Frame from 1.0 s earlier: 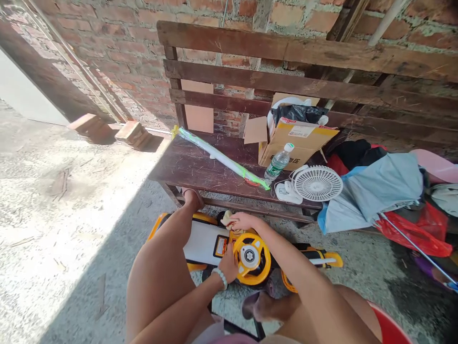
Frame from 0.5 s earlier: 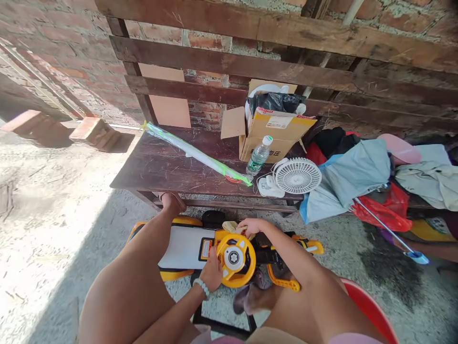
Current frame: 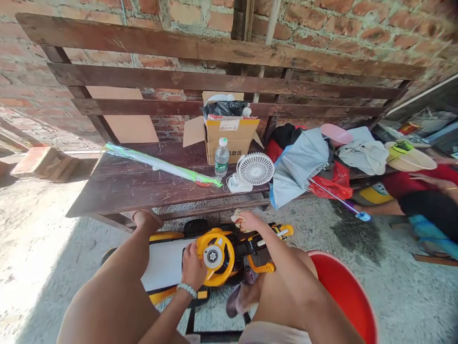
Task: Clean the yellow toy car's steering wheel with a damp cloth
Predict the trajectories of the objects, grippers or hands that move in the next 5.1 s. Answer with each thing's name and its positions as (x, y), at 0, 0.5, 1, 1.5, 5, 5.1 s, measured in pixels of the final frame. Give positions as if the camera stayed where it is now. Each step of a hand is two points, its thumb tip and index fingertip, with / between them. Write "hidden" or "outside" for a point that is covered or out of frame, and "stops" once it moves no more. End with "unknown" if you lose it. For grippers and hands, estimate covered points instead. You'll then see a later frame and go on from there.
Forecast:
pale yellow cloth: (237, 217) (247, 230) (239, 236) (261, 229) hidden (264, 244)
left hand: (198, 259)/(197, 240) (221, 267)/(222, 243) (221, 266)/(222, 242) (223, 269)/(223, 243) (226, 268)/(222, 240) (227, 268)/(223, 241)
right hand: (244, 226)/(238, 218) (249, 234)/(252, 233) (245, 241)/(247, 238) (263, 236)/(261, 233) unknown

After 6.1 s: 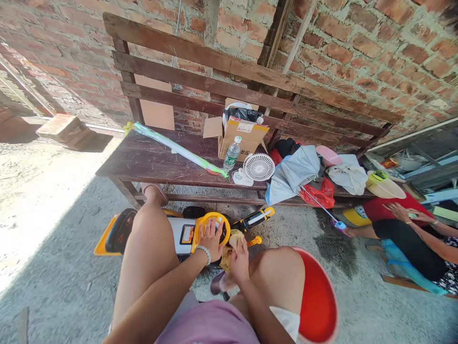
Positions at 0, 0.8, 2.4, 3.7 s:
pale yellow cloth: (233, 245) (235, 228) (251, 222) (249, 220)
right hand: (235, 250)/(235, 237) (237, 244)/(234, 228) (258, 232)/(248, 227) (252, 221)/(247, 219)

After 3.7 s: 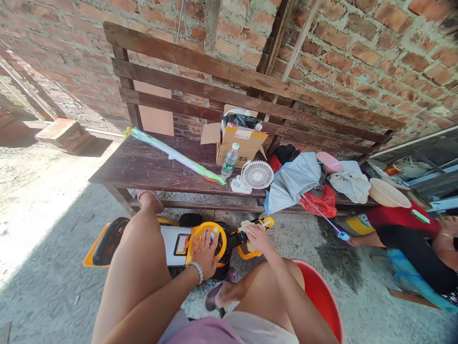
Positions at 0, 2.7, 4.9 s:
pale yellow cloth: (246, 229) (215, 237) (223, 252)
left hand: (217, 257)/(216, 234) (191, 235)/(197, 237) (197, 236)/(198, 240)
right hand: (249, 231)/(244, 228) (211, 247)/(211, 235) (221, 262)/(222, 243)

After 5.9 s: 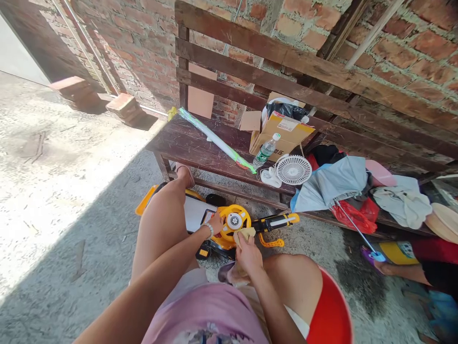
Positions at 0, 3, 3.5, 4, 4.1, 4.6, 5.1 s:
pale yellow cloth: (245, 235) (247, 211) (244, 211) (231, 249) (240, 244) (276, 246) (273, 225)
right hand: (241, 247)/(238, 234) (247, 223)/(242, 208) (246, 222)/(240, 209) (235, 260)/(230, 237) (241, 253)/(240, 229) (278, 244)/(282, 230) (277, 229)/(268, 217)

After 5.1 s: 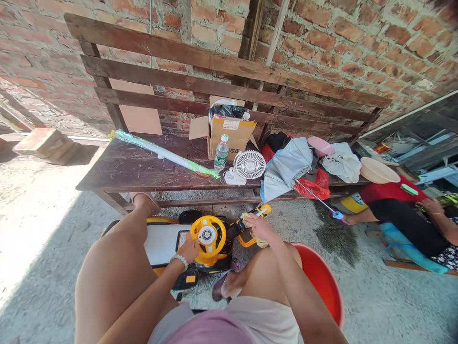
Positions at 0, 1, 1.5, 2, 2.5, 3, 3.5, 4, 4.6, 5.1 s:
pale yellow cloth: (250, 223) (250, 217) (249, 220) (259, 214) (261, 214) (256, 218) (257, 232) (257, 221) (259, 221) (267, 211)
right hand: (254, 226)/(243, 217) (252, 222)/(245, 218) (249, 223)/(242, 218) (255, 216)/(250, 214) (258, 211)/(254, 214) (255, 214)/(250, 212) (254, 227)/(252, 212) (259, 230)/(250, 211) (264, 229)/(255, 218) (261, 223)/(263, 206)

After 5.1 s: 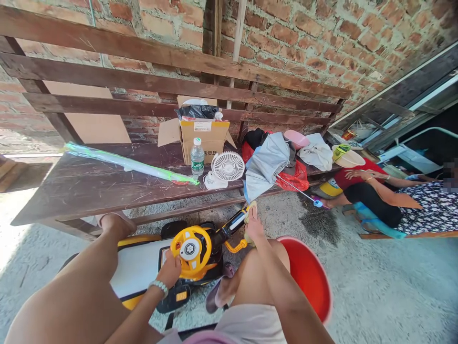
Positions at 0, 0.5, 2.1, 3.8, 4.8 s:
pale yellow cloth: (251, 212) (243, 233) (237, 233) (242, 222) (238, 207)
right hand: (247, 226)/(247, 207) (241, 230)/(242, 211) (232, 227)/(232, 215) (237, 223)/(241, 218) (242, 213)/(235, 204)

